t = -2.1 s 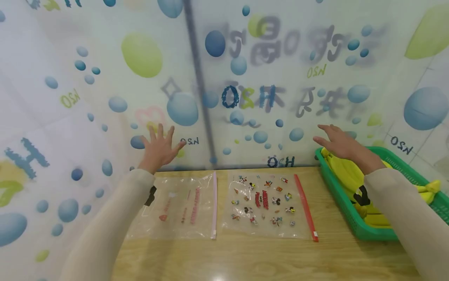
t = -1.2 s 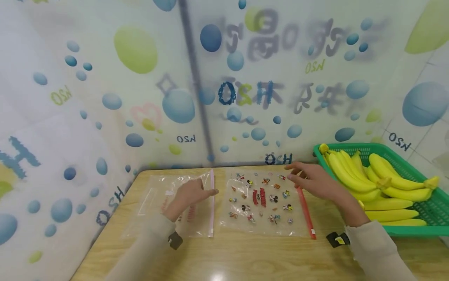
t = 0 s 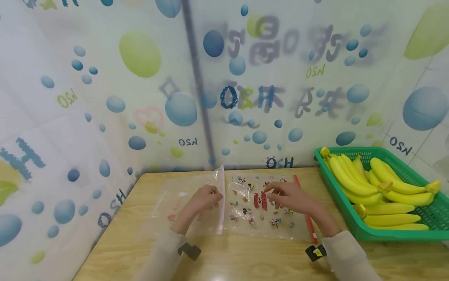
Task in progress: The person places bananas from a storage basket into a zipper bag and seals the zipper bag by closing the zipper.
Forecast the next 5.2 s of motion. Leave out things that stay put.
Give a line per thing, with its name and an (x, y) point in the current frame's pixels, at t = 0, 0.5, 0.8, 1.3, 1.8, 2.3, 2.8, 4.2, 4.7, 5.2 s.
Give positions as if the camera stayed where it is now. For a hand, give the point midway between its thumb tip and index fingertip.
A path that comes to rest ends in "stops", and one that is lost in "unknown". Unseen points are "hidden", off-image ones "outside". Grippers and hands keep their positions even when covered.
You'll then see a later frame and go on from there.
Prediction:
clear zipper bag with pink zipper: (182, 205) (198, 208) (207, 210) (216, 209) stops
left hand: (216, 199) (231, 199) (236, 200) (231, 193) (225, 191) (210, 194) (219, 186) (226, 186) stops
right hand: (262, 195) (237, 196) (236, 200) (241, 200) (241, 201) (242, 199) (242, 201) (370, 170) (367, 182) (367, 188)

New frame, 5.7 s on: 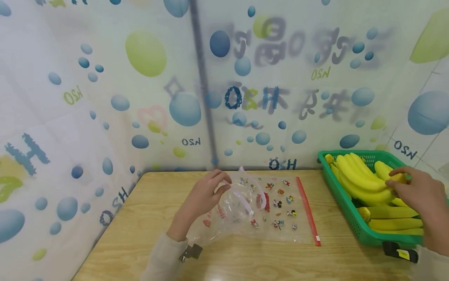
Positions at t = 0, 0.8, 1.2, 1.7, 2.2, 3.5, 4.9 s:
clear zipper bag with pink zipper: (223, 211) (224, 210) (224, 211) (223, 212) (222, 212) (213, 204) (205, 192)
bunch of yellow bananas: (363, 180) (319, 172) (282, 183) (265, 190) (267, 195) (236, 200) (228, 191)
left hand: (227, 186) (226, 186) (226, 185) (225, 185) (227, 185) (231, 186) (226, 175)
right hand: (388, 178) (343, 169) (300, 174) (281, 177) (277, 179) (242, 185) (239, 183)

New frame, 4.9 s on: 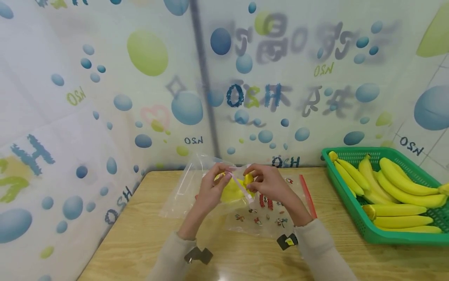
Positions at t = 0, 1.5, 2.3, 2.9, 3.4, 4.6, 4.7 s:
clear zipper bag with pink zipper: (207, 191) (219, 209) (217, 206) (221, 204) stops
bunch of yellow bananas: (230, 190) (218, 214) stops
bunch of yellow bananas: (400, 218) (400, 218) (400, 218) (400, 218) (400, 218) (396, 205) (399, 208)
left hand: (228, 173) (231, 175) (222, 174) stops
right hand: (242, 182) (228, 201) (246, 180) (320, 176) (356, 206) (395, 175) (390, 179)

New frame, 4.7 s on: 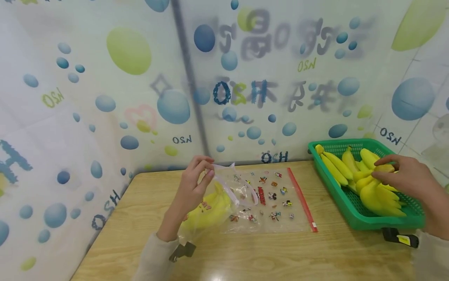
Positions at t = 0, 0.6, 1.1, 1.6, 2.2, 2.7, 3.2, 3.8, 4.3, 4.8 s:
bunch of yellow bananas: (379, 195) (384, 204) (384, 192) (382, 187) (379, 202) stops
bunch of yellow bananas: (370, 158) (370, 158) (370, 158) (370, 158) (370, 158) (378, 165) (383, 170) (327, 149) (275, 173) (252, 182)
right hand: (371, 169) (357, 184) (387, 167) (391, 160) (393, 164) unknown

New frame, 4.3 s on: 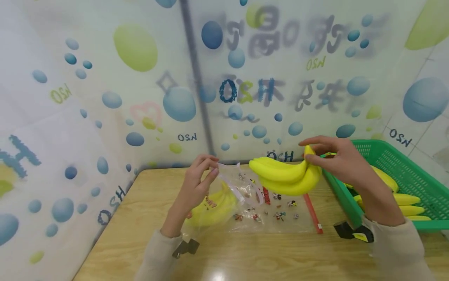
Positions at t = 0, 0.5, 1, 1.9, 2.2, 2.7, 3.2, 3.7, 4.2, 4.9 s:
clear zipper bag with pink zipper: (216, 200) (214, 201) (210, 203) stops
bunch of yellow bananas: (286, 176) (261, 183) (255, 188) (232, 207) (224, 210) (217, 211) (222, 207) (229, 206) (232, 207) (218, 209)
right hand: (299, 152) (273, 157) (265, 162) (235, 185) (230, 188) (223, 190) (228, 178) (233, 173) (235, 178) (224, 192)

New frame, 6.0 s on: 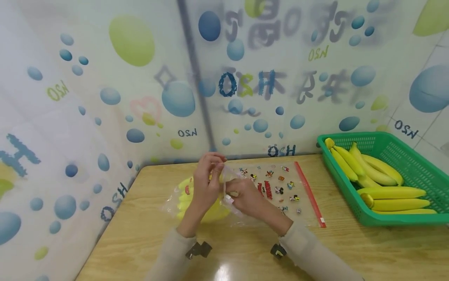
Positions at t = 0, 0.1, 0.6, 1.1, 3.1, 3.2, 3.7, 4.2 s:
single yellow banana: (366, 167) (366, 167) (366, 167) (366, 167) hidden (379, 158) (374, 133) (318, 135)
left hand: (218, 164) (215, 163) (210, 172) (212, 171) stops
right hand: (219, 195) (219, 192) (224, 181) (244, 179) unknown

